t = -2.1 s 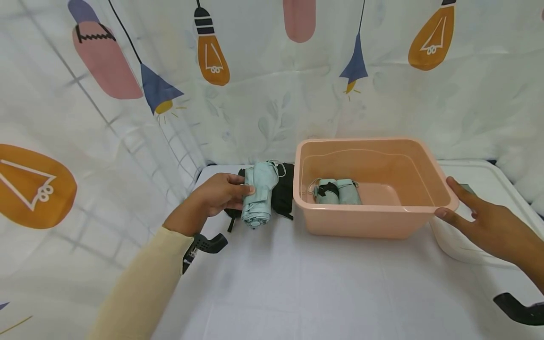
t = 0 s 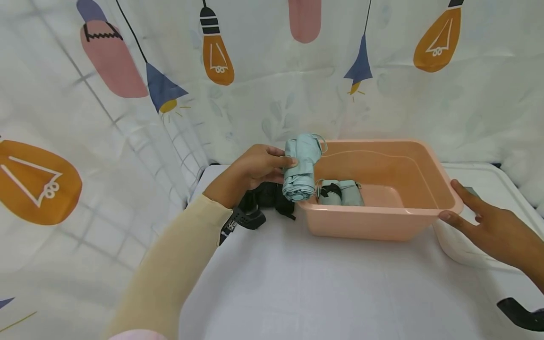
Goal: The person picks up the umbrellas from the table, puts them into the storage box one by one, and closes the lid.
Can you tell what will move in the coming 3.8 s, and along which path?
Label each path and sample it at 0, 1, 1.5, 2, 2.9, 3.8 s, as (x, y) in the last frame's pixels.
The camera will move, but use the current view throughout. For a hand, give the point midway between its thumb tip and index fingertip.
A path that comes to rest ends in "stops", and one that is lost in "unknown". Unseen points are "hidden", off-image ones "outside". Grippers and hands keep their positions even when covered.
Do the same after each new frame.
light blue folded umbrella: (301, 168) (323, 193) stops
left hand: (285, 158) (285, 164) (273, 167) (250, 171) (227, 181) (221, 190)

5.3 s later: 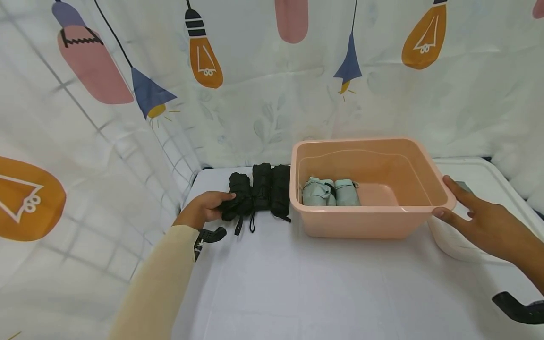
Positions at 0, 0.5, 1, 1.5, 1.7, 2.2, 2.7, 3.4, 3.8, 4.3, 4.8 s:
black folded umbrella: (238, 195) (236, 191) (237, 186) (245, 181) (251, 179) (263, 172) (277, 167) (299, 165) (313, 163) (329, 184) (383, 194)
left hand: (224, 197) (218, 192) (221, 186) (229, 180) (232, 176) (243, 168) (256, 164) (278, 162) (294, 159) (306, 163) (283, 163)

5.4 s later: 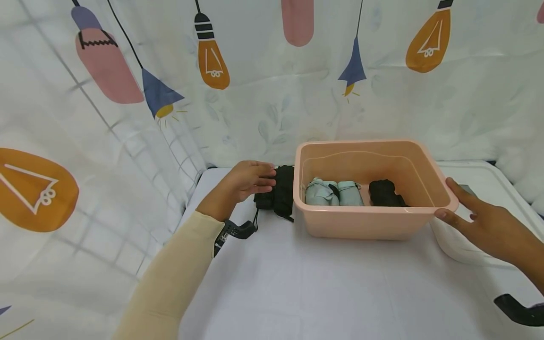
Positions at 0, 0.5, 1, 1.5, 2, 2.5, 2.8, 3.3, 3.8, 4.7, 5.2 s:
black folded umbrella: (264, 197) (264, 197) (264, 197) (264, 197) (264, 197) (267, 184) (267, 185) (266, 188) (265, 193) (265, 182) (272, 171)
left hand: (265, 168) (249, 174) (240, 182) (244, 187) (247, 189) (250, 189) (251, 191) (253, 194) (250, 197) (250, 185) (255, 174)

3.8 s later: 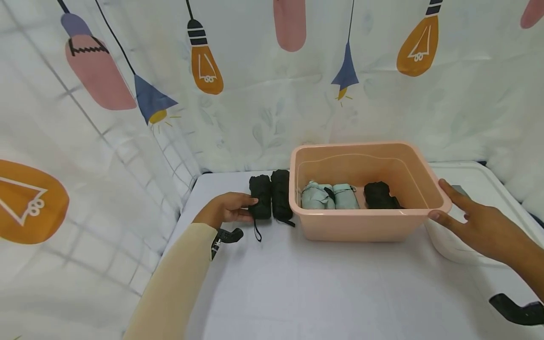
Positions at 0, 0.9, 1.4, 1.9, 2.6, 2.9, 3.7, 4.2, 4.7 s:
black folded umbrella: (260, 197) (260, 186) (267, 175) (277, 167) (299, 165) (307, 165) (361, 190) stops
left hand: (246, 201) (245, 189) (250, 178) (260, 169) (283, 167) (291, 167) (289, 167) (273, 169) (265, 183)

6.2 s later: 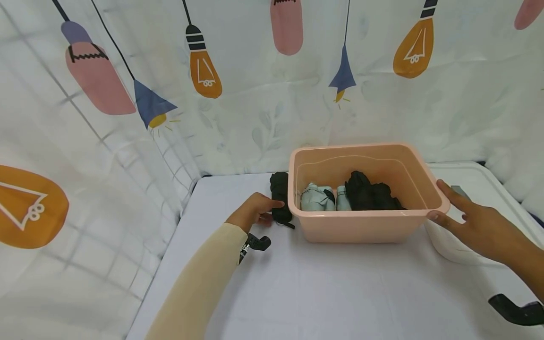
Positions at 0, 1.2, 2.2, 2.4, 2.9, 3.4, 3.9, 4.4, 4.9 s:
black folded umbrella: (280, 197) (280, 201) (274, 199) (269, 192) (264, 181) (268, 172) (283, 169) (297, 167) (311, 170)
left hand: (269, 205) (270, 211) (262, 206) (257, 199) (252, 189) (258, 180) (271, 177) (286, 174) (297, 176)

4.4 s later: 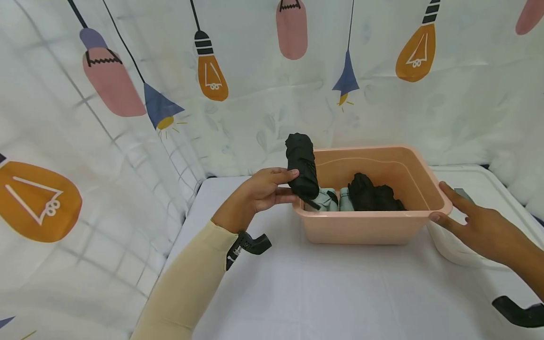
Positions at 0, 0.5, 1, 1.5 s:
black folded umbrella: (302, 167) (315, 171) (344, 192) (344, 192)
left hand: (291, 175) (301, 176) (296, 177) (287, 196)

